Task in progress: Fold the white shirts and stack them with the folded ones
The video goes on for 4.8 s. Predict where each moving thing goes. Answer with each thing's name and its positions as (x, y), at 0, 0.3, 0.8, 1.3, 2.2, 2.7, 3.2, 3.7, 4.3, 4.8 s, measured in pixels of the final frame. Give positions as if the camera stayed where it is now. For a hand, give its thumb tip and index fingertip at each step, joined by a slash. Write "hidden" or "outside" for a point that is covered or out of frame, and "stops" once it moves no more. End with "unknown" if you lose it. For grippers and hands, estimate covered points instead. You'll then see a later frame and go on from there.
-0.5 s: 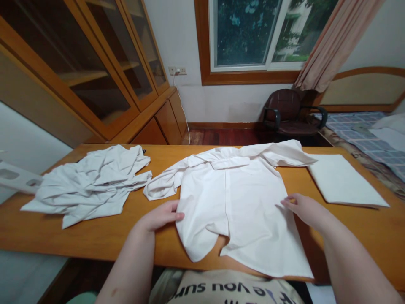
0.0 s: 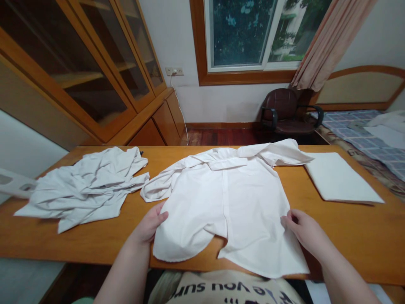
white button-up shirt: (226, 203) (225, 205) (225, 206) (225, 212) (225, 217) (226, 209) (224, 211) (222, 211) (223, 207) (223, 210)
left hand: (169, 214)/(179, 203) (168, 207)/(172, 198) (179, 213)/(177, 198) (195, 256)/(209, 218) (196, 251)/(201, 229) (221, 176)/(217, 171) (214, 185)/(209, 177) (212, 186)/(207, 183) (213, 174)/(207, 162) (216, 181)/(209, 173)
right hand: (283, 216)/(292, 225) (286, 212)/(293, 219) (268, 220)/(269, 207) (258, 265)/(245, 213) (263, 232)/(257, 225) (243, 169)/(245, 171) (237, 179)/(243, 169) (239, 178)/(244, 180) (238, 172)/(243, 157) (234, 176)/(237, 170)

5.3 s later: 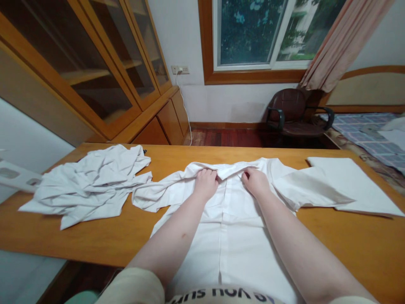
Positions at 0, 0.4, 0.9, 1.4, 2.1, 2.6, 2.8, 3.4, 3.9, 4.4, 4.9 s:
left hand: (216, 181)/(216, 176) (220, 180)/(218, 168) (222, 183)/(221, 173) (221, 175)/(217, 164) (212, 177)/(209, 166) (152, 191)/(134, 185) (149, 194)/(143, 196) (144, 194)/(149, 188) (110, 181)/(119, 177) (182, 166)/(175, 167) (188, 161)/(183, 153)
right hand: (245, 174)/(245, 174) (240, 175)/(245, 163) (235, 174)/(237, 163) (236, 183)/(238, 171) (250, 175)/(256, 165) stops

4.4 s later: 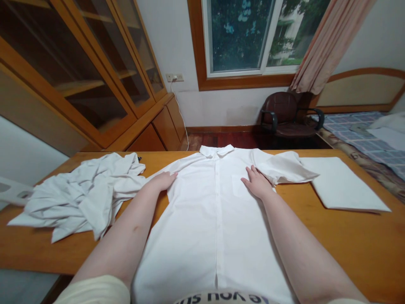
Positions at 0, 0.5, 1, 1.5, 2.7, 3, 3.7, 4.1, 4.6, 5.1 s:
left hand: (177, 172)/(170, 173) (183, 166)/(178, 159) (197, 183)/(193, 172) (223, 181)/(221, 170) (223, 181)/(220, 169) (219, 175)/(223, 174) (212, 172)/(209, 175) (193, 166)/(201, 164) (189, 166)/(197, 163) (190, 167)/(192, 166)
right hand: (243, 178)/(248, 168) (243, 178)/(248, 168) (242, 179)/(246, 168) (246, 176)/(250, 167) (241, 174)/(238, 174) (233, 180)/(229, 181) (229, 198)/(224, 182) (244, 177)/(242, 164) (257, 179)/(255, 169) (268, 173)/(271, 169)

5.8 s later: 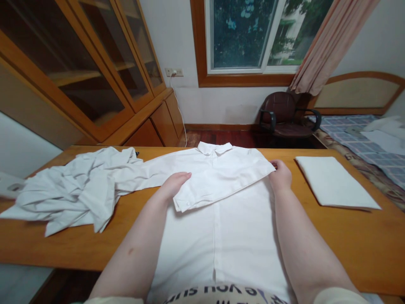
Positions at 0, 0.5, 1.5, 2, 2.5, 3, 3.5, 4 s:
left hand: (193, 176)/(192, 181) (187, 190)/(178, 192) (191, 185)/(186, 190) (191, 186)/(188, 190) (191, 185)/(187, 191) (190, 181)/(188, 186) (188, 178)/(186, 182) (178, 189)/(174, 194)

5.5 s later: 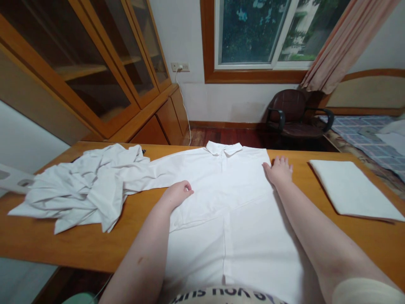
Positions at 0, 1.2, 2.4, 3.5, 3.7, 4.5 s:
left hand: (192, 192)/(190, 192) (193, 192)/(190, 192) (189, 197)/(181, 191) (218, 202)/(216, 185) (205, 199)/(203, 183) unknown
right hand: (264, 163)/(274, 156) (234, 182)/(234, 167) (248, 171)/(252, 161) (244, 171)/(249, 161) (251, 169)/(256, 160) unknown

